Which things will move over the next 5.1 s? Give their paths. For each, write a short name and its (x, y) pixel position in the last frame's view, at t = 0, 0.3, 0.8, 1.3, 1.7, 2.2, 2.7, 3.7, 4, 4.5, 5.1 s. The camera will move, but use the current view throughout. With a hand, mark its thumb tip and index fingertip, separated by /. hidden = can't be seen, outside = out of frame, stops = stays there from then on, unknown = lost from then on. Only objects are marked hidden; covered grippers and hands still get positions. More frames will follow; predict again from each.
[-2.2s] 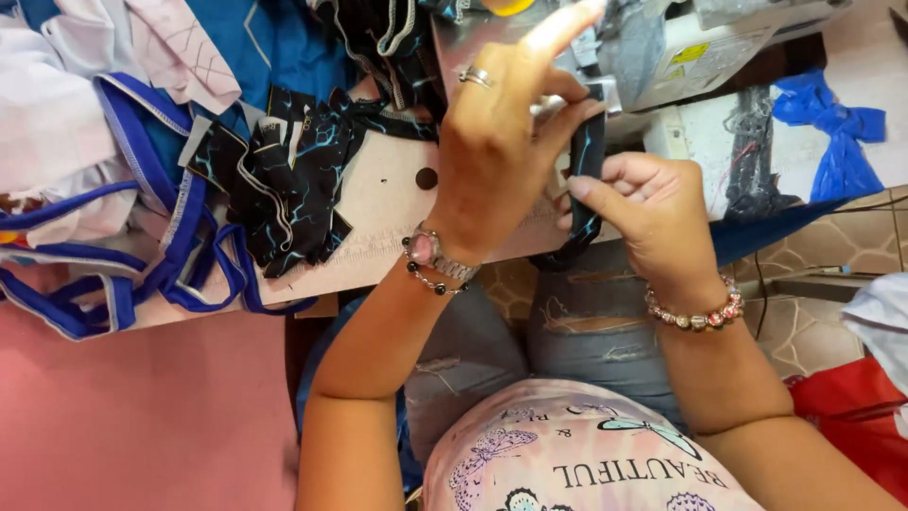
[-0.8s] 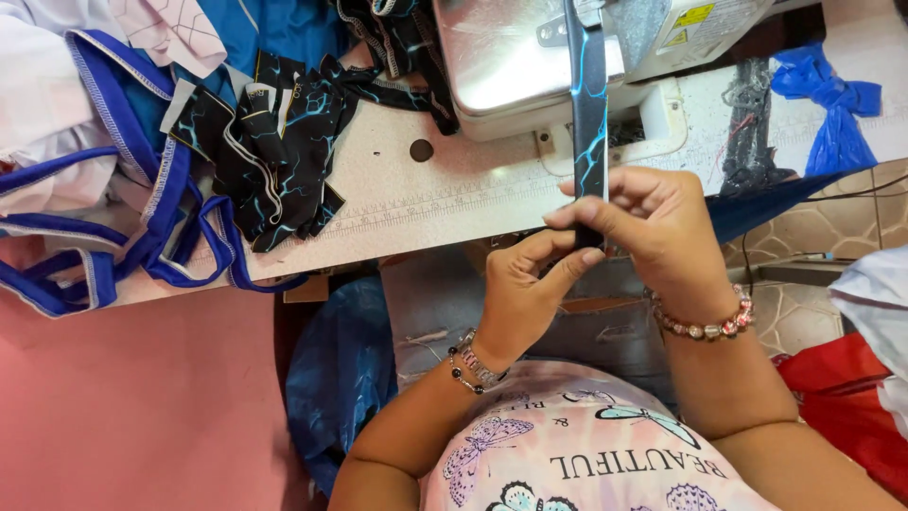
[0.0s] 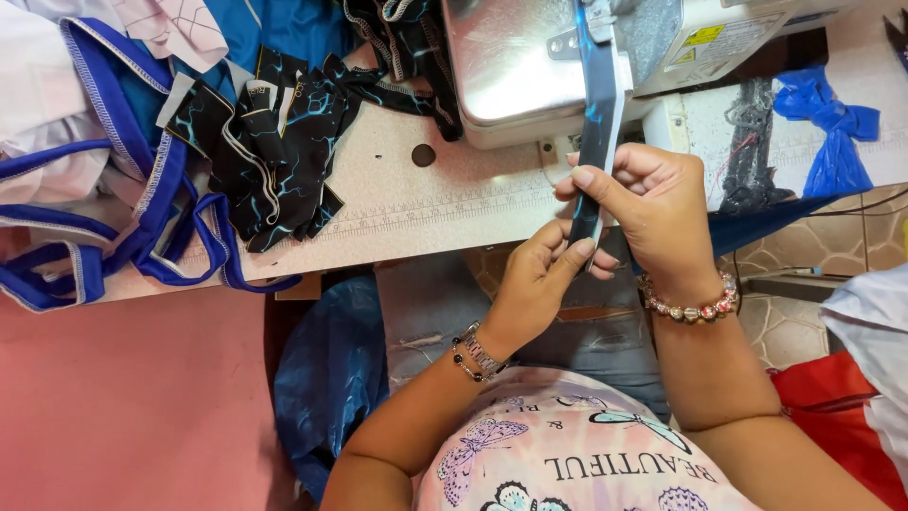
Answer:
black fabric strip with blue lightning print: (596, 156) (597, 163) (596, 153) (595, 145) (594, 128) (598, 117) outside hidden hidden hidden hidden
black fabric strip with blue lightning print: hidden hidden hidden hidden hidden hidden hidden (551, 321) (537, 292) (558, 252) (597, 190)
left hand: (588, 240)/(604, 240) (600, 248)/(607, 244) (595, 239)/(614, 251) (589, 239)/(613, 251) (593, 216)/(592, 207) (594, 212)/(594, 210) (535, 167)/(533, 116) (560, 305)/(552, 272) (541, 278)/(533, 257) (548, 250)/(548, 230) (606, 119)/(612, 79)
right hand: (572, 171)/(567, 161) (578, 189)/(571, 182) (566, 188)/(564, 176) (567, 180)/(566, 171) (571, 145)/(572, 157) (587, 176)/(590, 173) (595, 130)/(597, 129) (579, 316)/(565, 249) (573, 257)/(576, 253) (534, 271)/(545, 241) (581, 198)/(583, 205)

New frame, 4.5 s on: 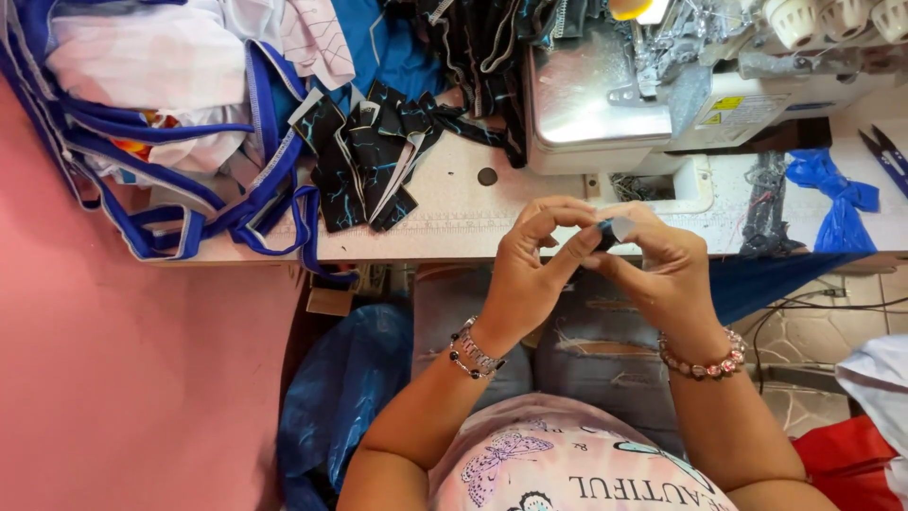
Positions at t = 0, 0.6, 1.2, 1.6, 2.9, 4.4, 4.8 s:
black fabric strip with blue lightning print: (602, 241) (636, 199) (657, 169) (645, 168) (634, 181) (637, 171) (637, 169)
left hand: (596, 232)/(596, 221) (650, 139)/(657, 109) (660, 119)/(653, 108) (646, 183)/(642, 163) (626, 244)/(641, 266) (629, 252)/(644, 262) (638, 258)/(645, 271)
right hand: (579, 259)/(589, 237) (621, 211)/(622, 218) (643, 187)/(641, 191) (643, 181)/(644, 179) (616, 208)/(614, 203) (612, 199)/(616, 198) (617, 200)/(620, 203)

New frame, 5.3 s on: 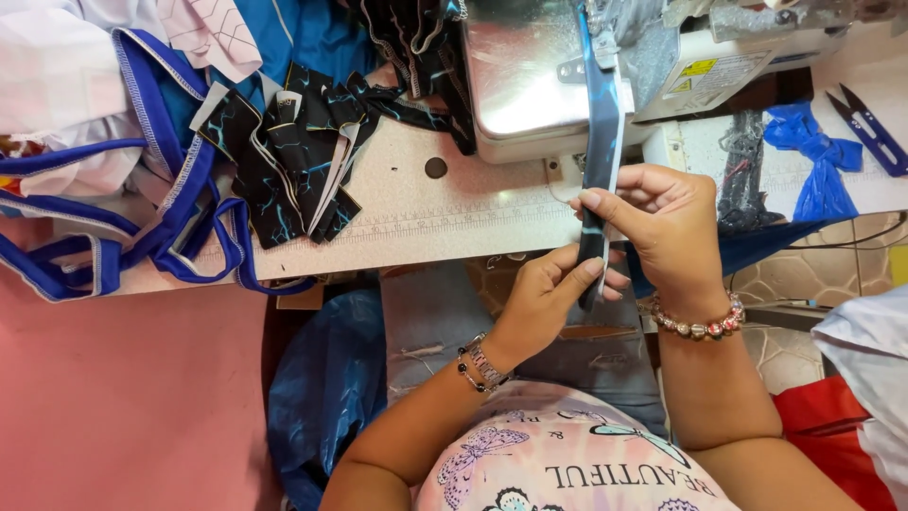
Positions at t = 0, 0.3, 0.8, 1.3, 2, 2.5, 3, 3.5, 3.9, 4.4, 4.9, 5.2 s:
black fabric strip with blue lightning print: (603, 149) (604, 119) hidden hidden hidden hidden hidden hidden hidden hidden hidden hidden
black fabric strip with blue lightning print: hidden hidden hidden hidden (370, 336) (549, 241) (584, 222) (619, 192) (613, 191) (604, 191) (601, 178) (597, 170)
left hand: (602, 255)/(617, 271) (599, 221)/(610, 229) (537, 154)/(538, 111) (348, 100)/(325, 83) (606, 388)/(604, 368) (547, 230)/(521, 186) (600, 131)/(584, 61) (634, 100)/(601, 82) (614, 139)/(608, 103) (618, 274)/(624, 274) (599, 265)/(617, 288) (591, 260)/(609, 277)
right hand: (574, 198)/(581, 189) (592, 183)/(600, 173) (655, 141)/(651, 149) (612, 211)/(608, 216) (534, 327)/(519, 257) (534, 249)/(546, 238) (574, 197)/(566, 210) (606, 170)/(592, 187) (606, 159)/(597, 162) (628, 155)/(600, 200) (575, 209)/(573, 195) (571, 204)/(568, 190)

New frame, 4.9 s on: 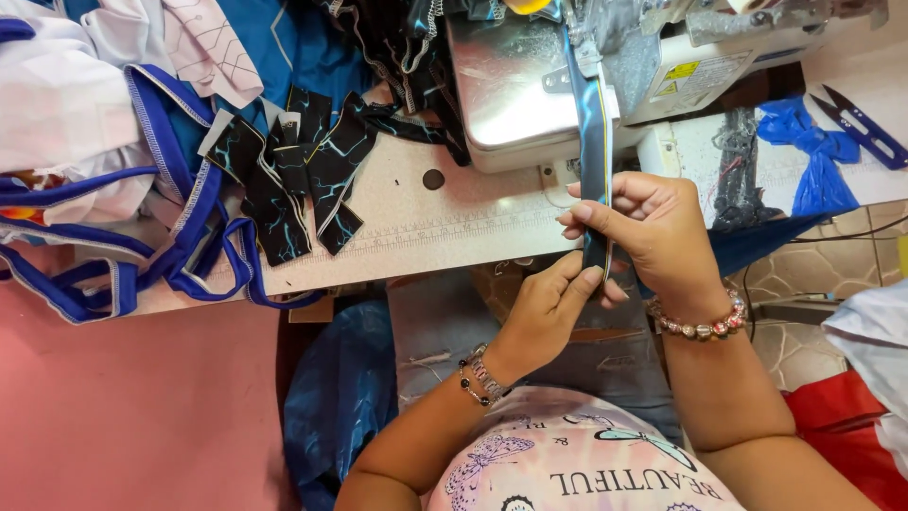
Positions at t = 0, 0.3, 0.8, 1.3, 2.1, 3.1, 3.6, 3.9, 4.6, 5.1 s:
black fabric strip with blue lightning print: (596, 177) (592, 169) (590, 162) (589, 156) (585, 157) hidden hidden hidden hidden hidden
black fabric strip with blue lightning print: hidden hidden hidden hidden hidden hidden (420, 255) (558, 344) (565, 273) (595, 189)
left hand: (598, 263)/(618, 285) (591, 258)/(610, 274) (582, 246)/(607, 259) (583, 239)/(590, 239) (580, 249)/(595, 245) (375, 128)/(363, 106) (562, 345)/(554, 328) (546, 341)/(539, 316) (590, 204)/(576, 168) (596, 86)/(590, 61)
right hand: (572, 209)/(570, 195) (568, 204)/(565, 190) (568, 191)/(562, 177) (578, 157)/(567, 169) (562, 188)/(561, 175) (621, 164)/(613, 170) (570, 336)/(574, 280) (600, 314)/(611, 308) (558, 242)/(559, 240) (593, 174)/(590, 178)

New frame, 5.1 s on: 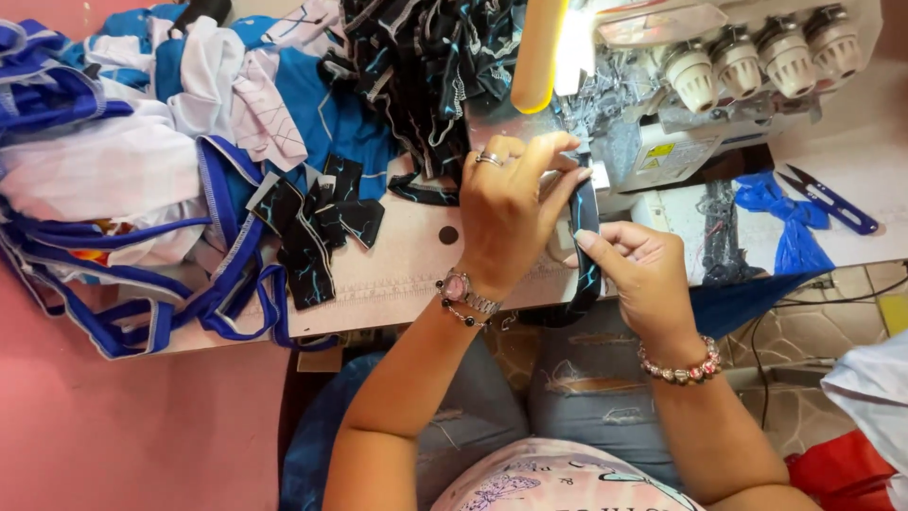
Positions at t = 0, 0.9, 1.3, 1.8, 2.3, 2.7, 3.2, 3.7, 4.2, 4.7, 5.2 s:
black fabric strip with blue lightning print: (586, 248) (588, 257) (587, 247) (584, 240) (580, 234) (580, 229) (580, 234) (579, 233) (580, 223) (577, 213) hidden
left hand: (581, 166)/(575, 148) (584, 305)/(609, 300) (605, 325)/(607, 330) (584, 315)/(603, 333) (577, 307)/(598, 318) (574, 305)/(590, 307) (588, 302)/(592, 299) (581, 311)/(595, 310) (574, 301)/(580, 301) (578, 308)/(563, 298) (569, 252)/(558, 203)
right hand: (585, 236)/(583, 239) (586, 221)/(582, 230) (578, 265)/(572, 266) (564, 266)/(564, 256) (566, 260)/(564, 249) (559, 256)/(559, 249) (597, 233)/(567, 243) (562, 263)/(562, 253) (567, 248)/(570, 244) (568, 273)/(573, 263) (576, 220)/(575, 222)

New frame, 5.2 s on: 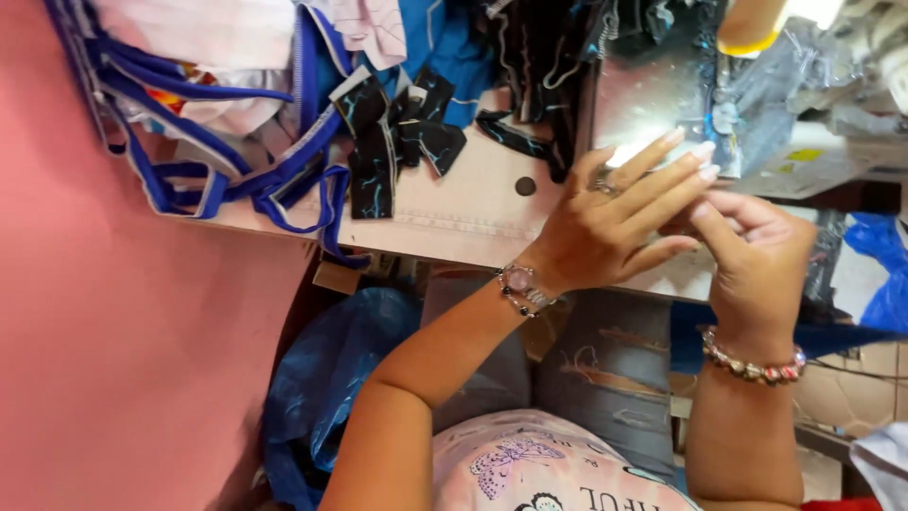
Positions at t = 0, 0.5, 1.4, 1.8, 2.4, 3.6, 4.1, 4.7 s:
black fabric strip with blue lightning print: hidden (508, 158) (597, 367) (625, 303) (631, 295) (709, 232) (680, 232) (693, 222)
left hand: (686, 231)/(695, 174) (519, 204)/(536, 188) (618, 344)/(611, 332) (620, 307)/(617, 273) (671, 272)/(678, 253) (738, 148)/(729, 117) (674, 276)/(658, 260) (669, 285)/(685, 289)
right hand: (693, 202)/(689, 204) (633, 282)/(646, 238) (679, 344)/(633, 300) (638, 298)/(648, 293) (658, 278)/(658, 271) (695, 210)/(703, 210) (696, 194)/(699, 203) (668, 241)/(669, 245)

